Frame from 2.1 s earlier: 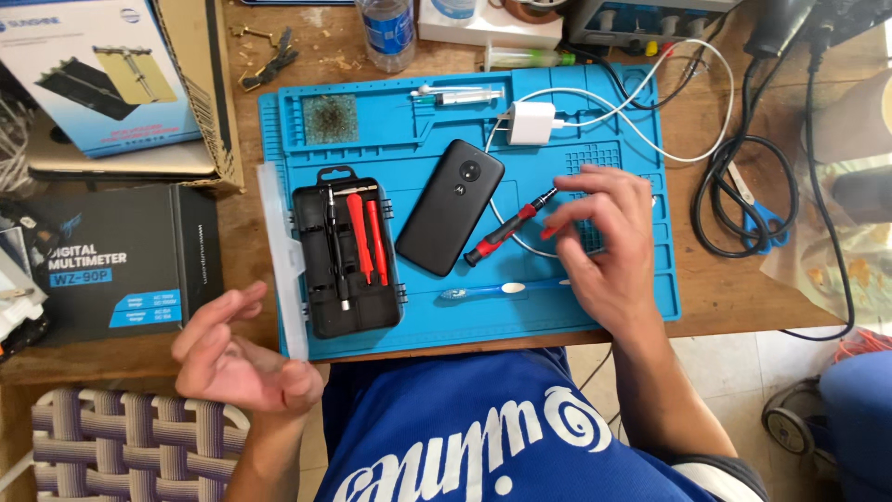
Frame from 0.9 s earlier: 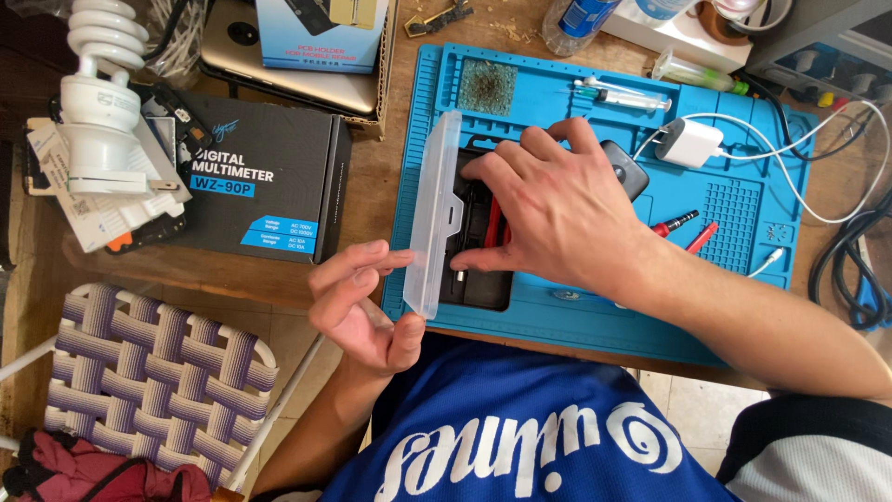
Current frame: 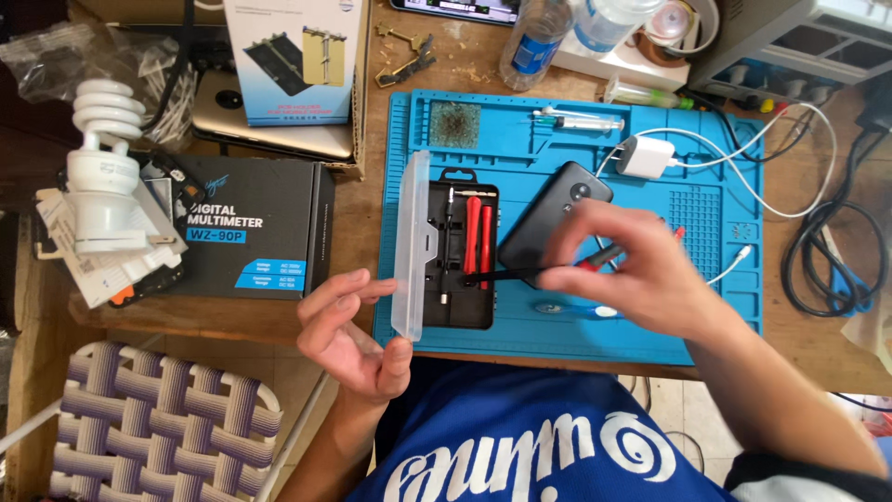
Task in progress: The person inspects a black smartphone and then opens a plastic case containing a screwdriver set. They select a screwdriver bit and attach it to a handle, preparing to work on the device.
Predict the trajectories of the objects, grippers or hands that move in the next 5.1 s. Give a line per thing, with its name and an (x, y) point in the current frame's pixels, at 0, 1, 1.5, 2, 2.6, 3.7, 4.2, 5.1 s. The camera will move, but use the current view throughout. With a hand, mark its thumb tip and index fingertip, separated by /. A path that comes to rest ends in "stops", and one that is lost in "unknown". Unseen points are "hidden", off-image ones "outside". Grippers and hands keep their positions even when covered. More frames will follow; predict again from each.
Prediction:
black screwdriver set case with clear lids: (457, 255) (481, 254) (481, 255) (501, 254) (470, 245) (473, 243) (495, 274) (479, 275)
black curved tweezers: (527, 271) (772, 238) (720, 247) (708, 258) (701, 265) (591, 306) (575, 297) hidden
left hand: (393, 339)/(349, 302) (494, 291)/(465, 240) (505, 273)/(481, 179) (500, 280)/(466, 168) (523, 287)/(527, 192) (425, 268)/(432, 158) (445, 299)/(432, 192) (444, 277)/(432, 203)
right hand: (542, 284)/(561, 275) (775, 247)/(761, 213) (705, 246)/(721, 244) (688, 254)/(706, 245) (678, 260)/(695, 249) (557, 315)/(548, 266) (527, 292)/(526, 281) (514, 291)/(527, 275)

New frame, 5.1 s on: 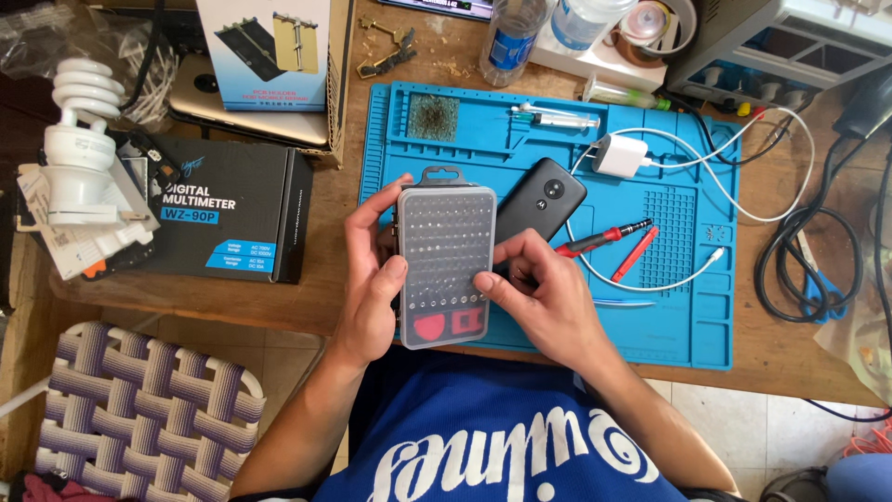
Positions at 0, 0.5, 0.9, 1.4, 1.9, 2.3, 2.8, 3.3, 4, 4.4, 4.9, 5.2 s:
black screwdriver set case with clear lids: (446, 264) (449, 264) (450, 264) (448, 262) (448, 262) (446, 256) (451, 244) (456, 233) (449, 236) (445, 235) (445, 236) (418, 234)
black curved tweezers: hidden hidden hidden hidden hidden hidden hidden (496, 324) (551, 282) (534, 285) (516, 288) (500, 291)
left hand: (400, 259)/(394, 188) (398, 253)/(397, 186) (408, 252)/(406, 182) (406, 247)/(400, 187) (407, 248)/(397, 186) (419, 245)/(396, 185) (432, 258)/(410, 165) (435, 353)/(376, 214) (322, 295)/(286, 208) (334, 286)/(310, 216) (337, 257)/(316, 219) (312, 275)/(309, 250)
right hand: (479, 280)/(493, 265) (479, 284)/(493, 272) (478, 283)/(495, 277) (500, 267)/(501, 254) (504, 269)/(501, 255) (496, 272)/(499, 251) (503, 272)/(496, 241) (460, 316)/(435, 274) (525, 266)/(531, 213) (501, 278)/(494, 266) (481, 286)/(489, 259) (465, 295)/(468, 270)

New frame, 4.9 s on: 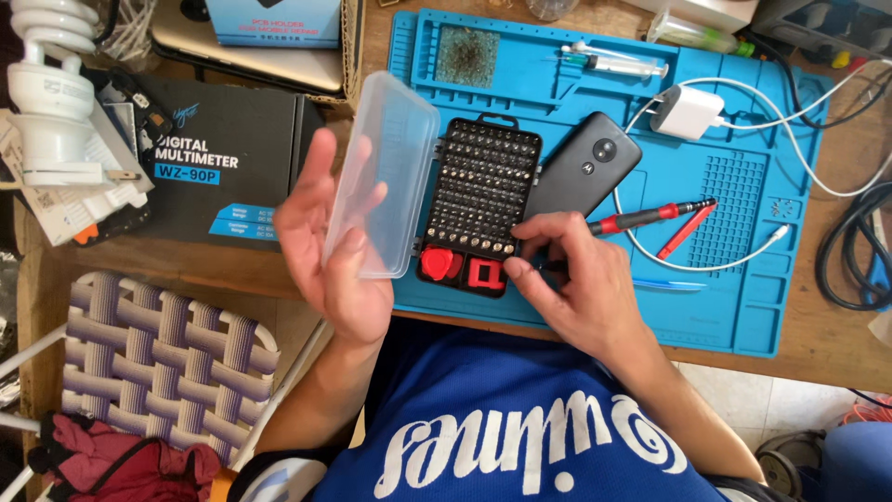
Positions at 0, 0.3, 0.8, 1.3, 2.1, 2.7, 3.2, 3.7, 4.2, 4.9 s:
black screwdriver set case with clear lids: (478, 206) (446, 202) (464, 208) (467, 209) stops
black curved tweezers: (553, 266) (536, 269) (546, 261) (549, 261) (550, 259) (561, 270) (568, 258) (569, 263) (564, 274) (589, 234)
left hand: (355, 230)/(330, 185) (327, 251)/(323, 222) (297, 275)/(281, 248) (320, 279)/(278, 245) (316, 267)/(305, 150) (313, 256)/(311, 142) (305, 251)/(312, 144) (305, 254)/(314, 146) stops
right hand: (514, 262)/(524, 232) (495, 272)/(500, 243) (482, 287)/(541, 171) (487, 287)/(535, 169) (493, 281)/(545, 172) (499, 287)/(555, 187) (521, 258)/(553, 192) (521, 257)/(527, 236) (523, 273)/(522, 259) (593, 232)/(567, 218)

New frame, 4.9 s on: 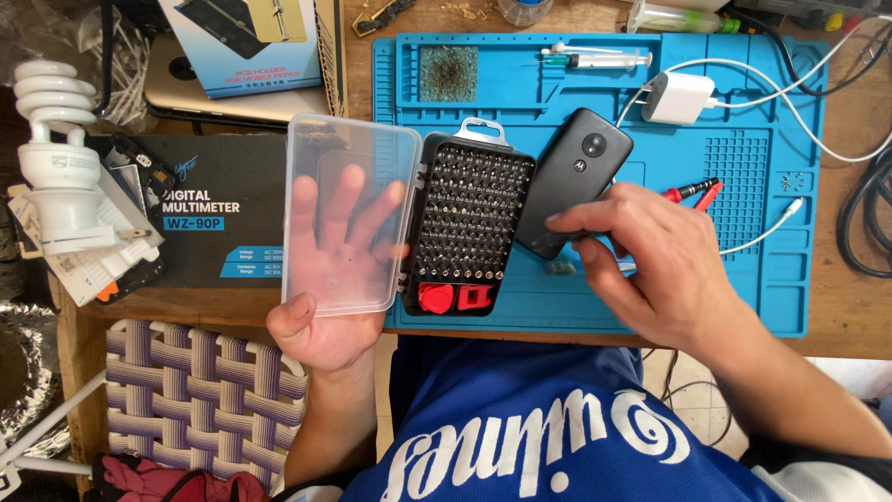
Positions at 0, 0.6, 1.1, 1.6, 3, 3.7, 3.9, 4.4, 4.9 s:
black curved tweezers: (585, 237) (536, 242) (541, 247) (539, 250) (557, 242) (619, 234) (612, 235) stops
small silver screwdriver bit: hidden hidden hidden hidden (513, 233) (584, 220) (580, 220) (574, 223) (569, 224)
right hand: (590, 234)/(561, 224) (509, 240)/(509, 231) (507, 244)/(511, 236) (504, 241)/(510, 239) (527, 236)/(531, 230) (614, 232)/(617, 230) (606, 231)/(611, 234) (594, 229)/(615, 241) (589, 230)/(595, 226)

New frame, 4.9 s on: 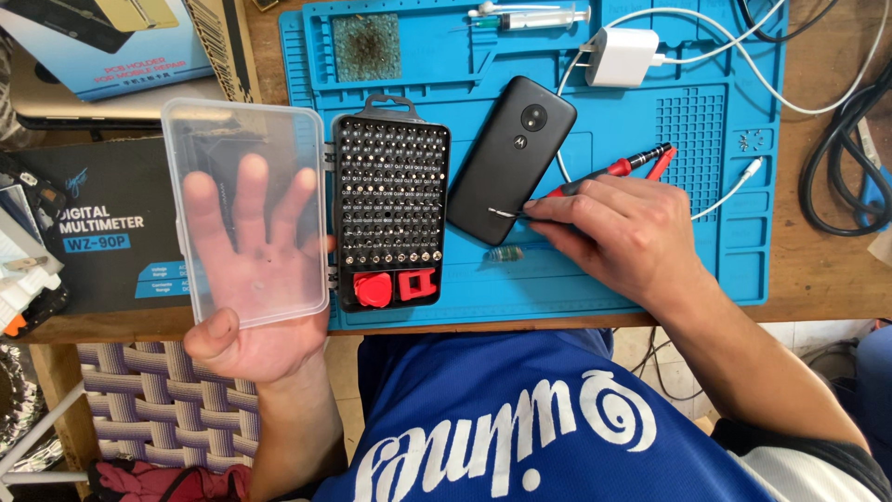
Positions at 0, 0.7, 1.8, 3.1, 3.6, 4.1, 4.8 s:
black curved tweezers: (549, 220) (570, 216) (508, 252) (533, 271) (520, 257) (511, 270) (479, 271)
left hand: (231, 315)/(198, 179) (230, 318)/(197, 182) (226, 334)/(200, 198) (227, 330)/(197, 193) stops
right hand: (529, 216)/(536, 210) (556, 214)/(566, 209) (551, 241)/(541, 253) (563, 245)/(573, 275) (508, 270)/(534, 254) (480, 277)/(504, 258) (482, 271)/(469, 245)

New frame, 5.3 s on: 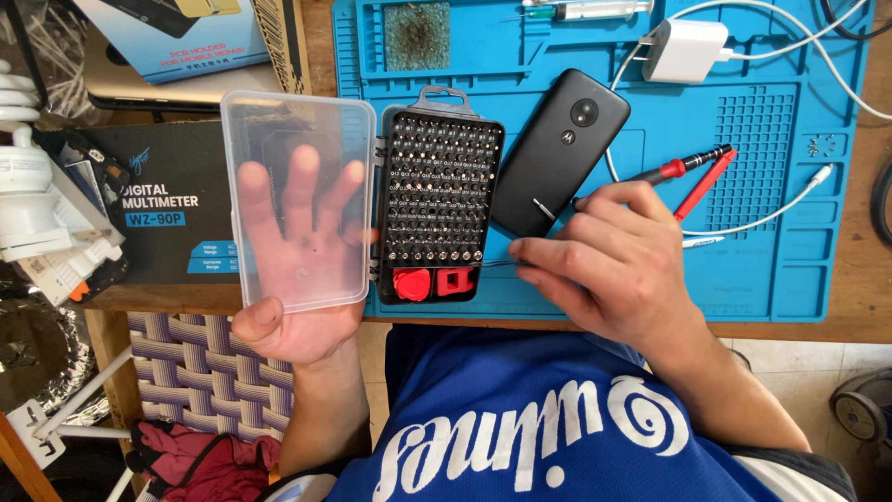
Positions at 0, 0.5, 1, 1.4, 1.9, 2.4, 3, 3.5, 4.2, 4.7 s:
black curved tweezers: (527, 264) (520, 266) (514, 260) (514, 263) (516, 262) (517, 266) (518, 264) (521, 272) (562, 252) (596, 254)
right hand: (522, 266)/(514, 245) (512, 263)/(507, 243) (498, 256)/(496, 237) (499, 262)/(495, 241) (501, 263)/(499, 237) (499, 264)/(494, 240) (504, 261)/(501, 241) (520, 274)/(516, 254) (588, 250)/(549, 244) (621, 233)/(579, 252)

